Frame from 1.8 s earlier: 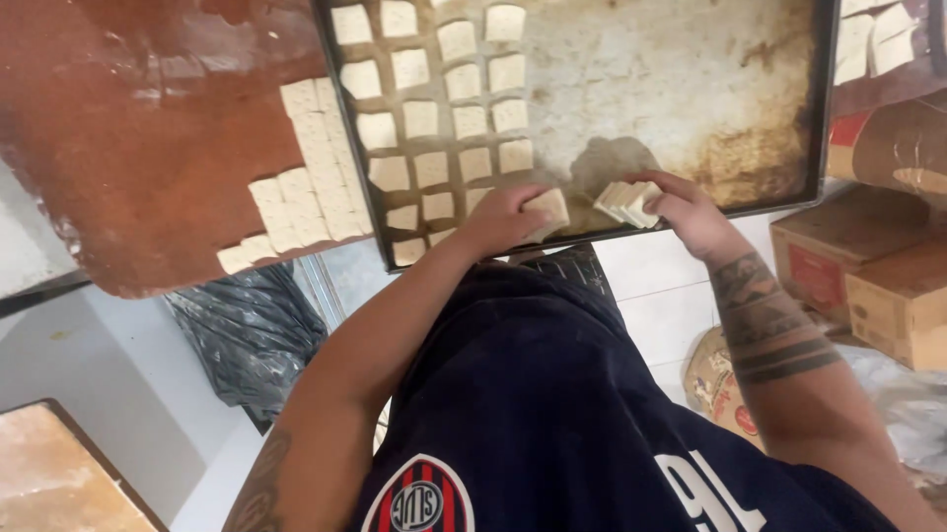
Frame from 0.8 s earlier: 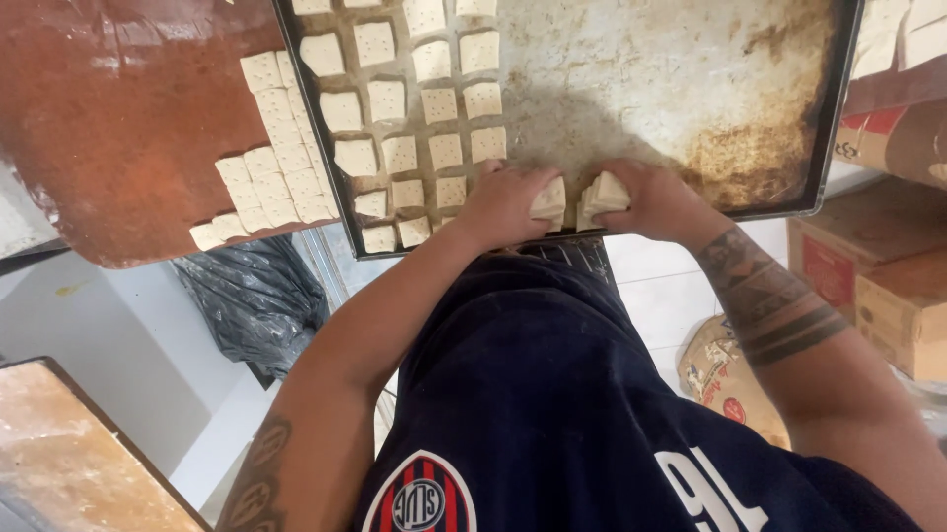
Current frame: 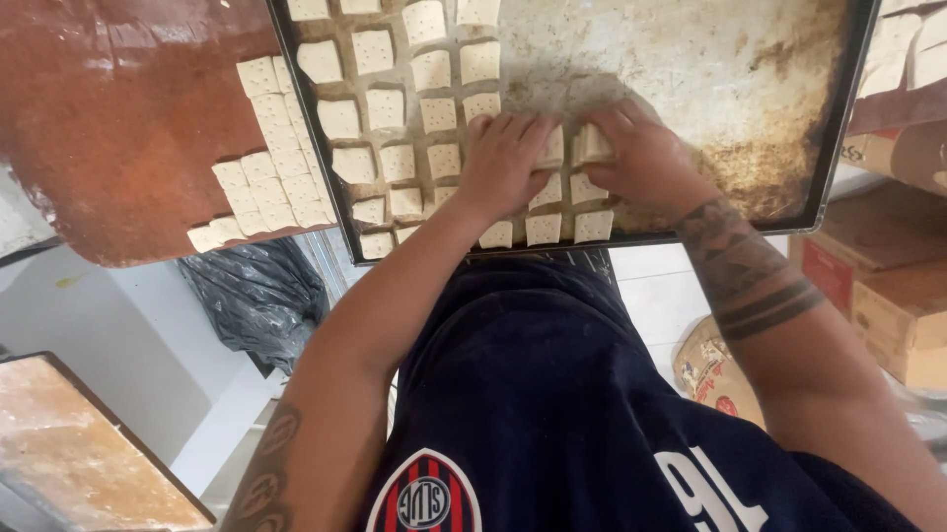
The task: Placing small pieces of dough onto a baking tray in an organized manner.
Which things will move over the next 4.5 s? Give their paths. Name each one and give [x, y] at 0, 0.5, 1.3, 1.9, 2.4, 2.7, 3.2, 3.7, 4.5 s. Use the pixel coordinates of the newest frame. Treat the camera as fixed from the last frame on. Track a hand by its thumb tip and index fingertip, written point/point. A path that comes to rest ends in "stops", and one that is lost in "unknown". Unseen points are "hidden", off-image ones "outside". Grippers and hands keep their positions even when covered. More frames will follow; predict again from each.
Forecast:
stack of dough squares: [550, 145] [550, 144] [545, 95] [543, 59] [535, 44] [535, 44] [535, 44] [535, 44] hidden
stack of dough squares: [592, 143] [580, 145] [580, 90] [592, 57] [590, 34] [590, 34] [590, 34] [590, 34] hidden
stack of dough squares: hidden hidden hidden hidden hidden hidden [230, 180] [259, 207] [372, 67]
stack of dough squares: hidden hidden hidden hidden hidden hidden [258, 171] [277, 211] [540, 32]
left hand: [550, 172]/[555, 123] [546, 158]/[553, 150] [540, 114]/[545, 73] [545, 56]/[542, 51] [471, 56]/[472, 20] [249, 159]/[229, 121] [248, 190]/[237, 170] [269, 223]/[257, 195] [396, 83]/[382, 55]
right hand: [580, 173]/[578, 115] [597, 155]/[596, 140] [585, 110]/[579, 64] [587, 62]/[585, 42] [558, 57]/[563, 33] [345, 166]/[342, 148] [279, 187]/[282, 169] [301, 219]/[291, 196] [556, 43]/[558, 15]

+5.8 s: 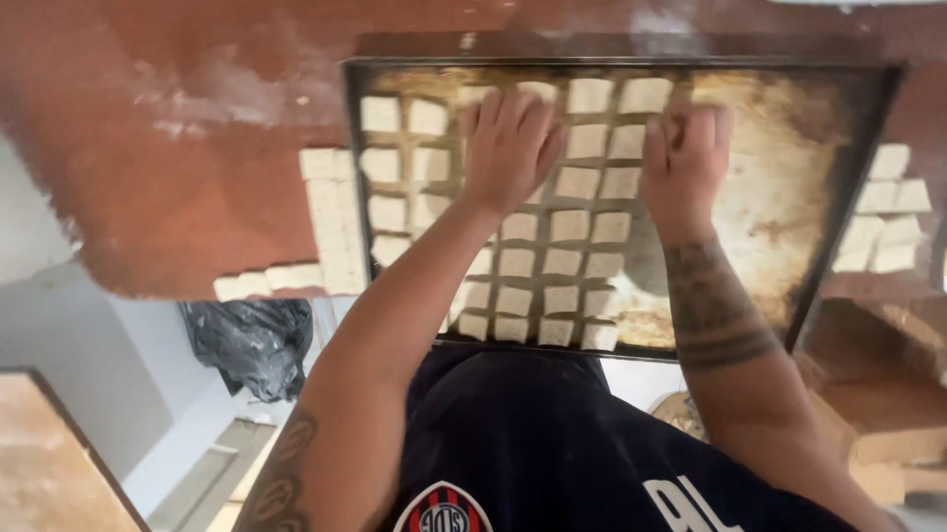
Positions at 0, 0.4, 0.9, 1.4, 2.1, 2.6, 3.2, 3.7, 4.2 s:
small stack of dough squares: [229, 288] [222, 285] [241, 290] [286, 274] [301, 283] [633, 339] [652, 350] [733, 355] [738, 355]
small stack of dough squares: [278, 278] [266, 288] [253, 299] [311, 271] [446, 316] [688, 341] [687, 356] [777, 364] [770, 362]
left hand: [560, 119]/[546, 124] [284, 275]/[275, 256] [259, 286]/[251, 275] [304, 275]/[305, 257] [310, 278]/[309, 254] [628, 332]/[636, 312] [632, 334]/[631, 320] [719, 342]/[715, 322] [715, 335]/[719, 323]
right hand: [666, 121]/[671, 124] [374, 292]/[368, 273] [278, 300]/[275, 285] [329, 273]/[331, 246] [461, 316]/[469, 293] [687, 330]/[690, 311] [678, 345]/[682, 324] [762, 348]/[760, 331] [756, 350]/[762, 335]

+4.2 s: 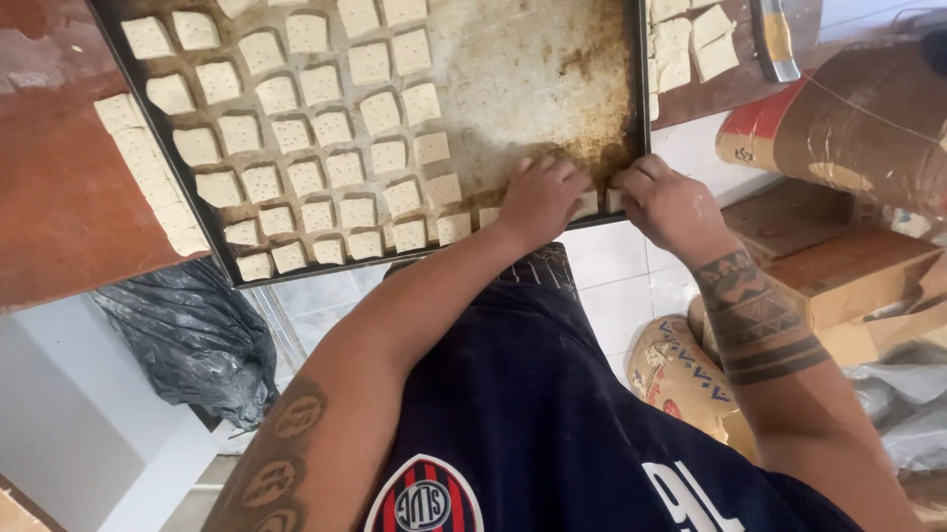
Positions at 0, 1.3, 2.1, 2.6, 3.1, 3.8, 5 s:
stack of dough squares: hidden [45, 152] [100, 136] [97, 137] [92, 155] [77, 159] [339, 207]
left hand: [583, 204]/[583, 190] [270, 357]/[270, 345] [191, 259]/[190, 243] [162, 269]/[161, 247] [147, 279]/[148, 262] [194, 259]/[203, 232] [195, 257]/[182, 234]
right hand: [624, 205]/[625, 187] [160, 245]/[166, 226] [143, 142]/[139, 125] [140, 151]/[144, 116] [152, 168]/[154, 129] [150, 173]/[155, 136] [382, 216]/[391, 186]

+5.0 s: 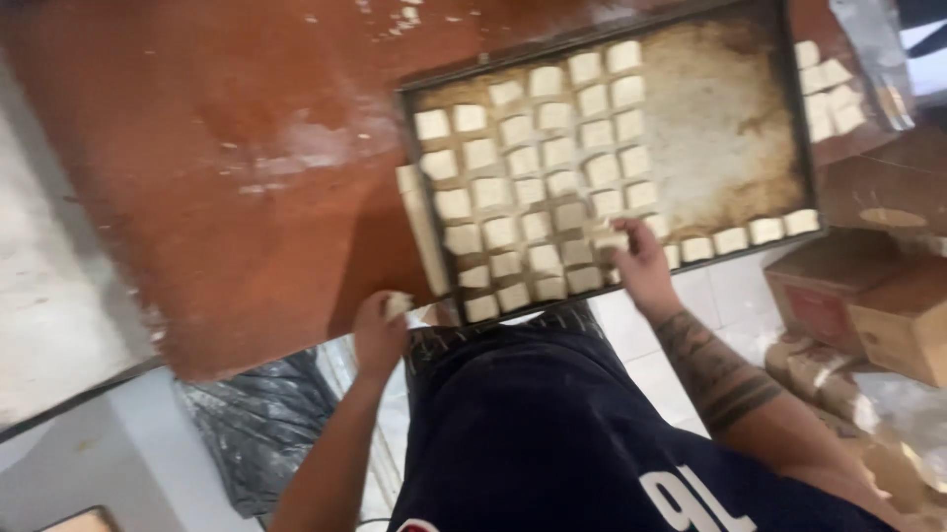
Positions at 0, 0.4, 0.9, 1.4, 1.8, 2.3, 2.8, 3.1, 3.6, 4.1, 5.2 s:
stack of dough squares: [608, 236] [710, 209] [694, 231] [700, 200] [689, 179] [682, 185] [679, 181] [687, 174] [670, 151] [667, 117] [665, 112]
pair of dough squares: [397, 306] [433, 361] [473, 378] [489, 369] [492, 369] [490, 368] [494, 362] [494, 361] [498, 357] [497, 362] [490, 360]
left hand: [400, 313]/[390, 292] [443, 366]/[426, 356] [485, 380]/[463, 375] [503, 370]/[481, 363] [507, 372]/[485, 365] [505, 370]/[482, 364] [512, 367]/[489, 360] stops
right hand: [607, 252]/[614, 227] [714, 208]/[691, 197] [697, 242]/[688, 221] [699, 216]/[692, 194] [685, 190]/[676, 171] [690, 195]/[689, 179] [691, 201]/[684, 174] [690, 194]/[688, 169] [682, 156]/[684, 157] [670, 116]/[662, 112] [686, 191]/[681, 170]

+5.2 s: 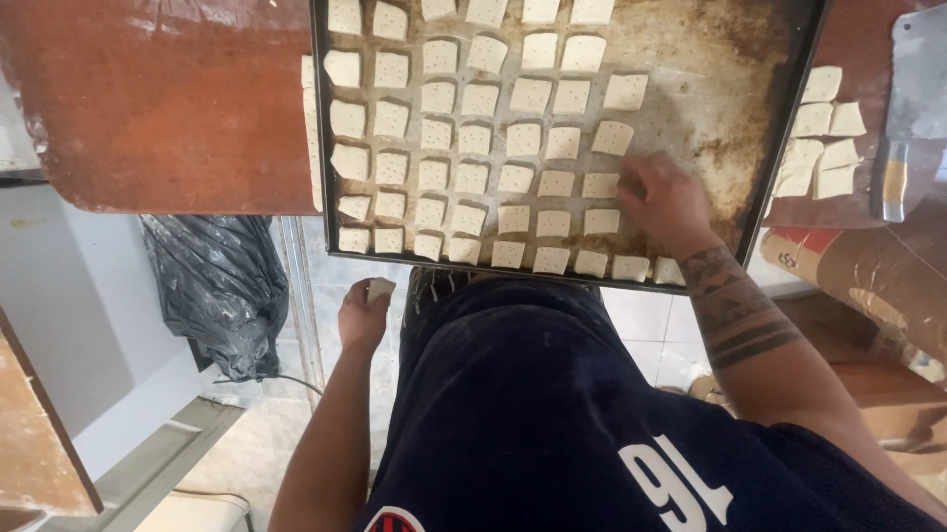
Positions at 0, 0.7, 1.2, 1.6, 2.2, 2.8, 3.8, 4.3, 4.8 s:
pair of dough squares: [380, 288] [379, 302] [408, 285] [490, 231] [464, 248] [555, 135] [647, 15] stops
dough square: [823, 84] [823, 84] [823, 84] [823, 84] [823, 84] [823, 84] [823, 84] [854, 83] [886, 138]
left hand: [388, 297]/[374, 283] [380, 308]/[370, 295] [409, 292]/[408, 274] [491, 241]/[480, 229] [463, 249]/[456, 236] [489, 221]/[478, 188] [475, 209]/[476, 195] [774, 174]/[766, 152] [852, 132]/[845, 119]
right hand: [616, 194]/[624, 168] [628, 122]/[631, 101] [618, 106]/[623, 76] [517, 234]/[505, 210] [632, 61]/[649, 51] [569, 144]/[569, 126] [832, 116]/[844, 103] [839, 83]/[862, 79] [858, 147]/[850, 123]

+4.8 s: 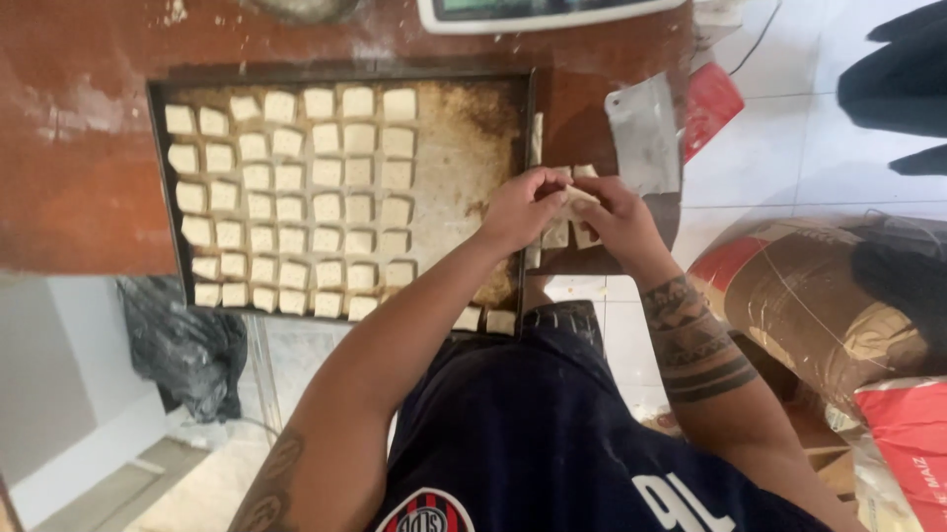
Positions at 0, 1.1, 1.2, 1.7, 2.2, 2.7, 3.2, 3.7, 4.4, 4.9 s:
dough square: [579, 197] [440, 287] [440, 287] [440, 287] [440, 287] [440, 287] [440, 287] [440, 287] [440, 287] hidden
dough square: [554, 179] [554, 179] [554, 179] [516, 221] [488, 252] [499, 289] [489, 290] [492, 292] stops
dough square: [587, 175] [587, 175] [587, 175] [589, 179] [536, 270] [523, 290] stops
small stack of dough squares: [555, 220] [555, 220] [555, 220] [555, 220] [555, 220] [555, 220] [555, 220] [567, 226] [476, 220] [448, 257]
small stack of dough squares: [592, 218] [592, 218] [592, 218] [592, 218] [592, 218] [592, 218] [592, 218] [588, 224] [592, 229] [472, 258]
left hand: [566, 191]/[567, 179] [405, 270]/[407, 261] [420, 259]/[422, 251] [559, 172]/[565, 171] [476, 261]/[475, 248] [483, 283]/[480, 278] [471, 290]/[478, 278] [554, 214]/[568, 197] [475, 237]/[473, 209] [446, 247]/[446, 242]
right hand: [575, 204]/[575, 182] [449, 271]/[464, 256] [475, 260]/[485, 243] [589, 187]/[593, 170] [539, 280]/[536, 248] [511, 294]/[506, 273] [566, 268]/[566, 246] [597, 240]/[585, 189] [586, 239]/[600, 219] [470, 257]/[467, 240]

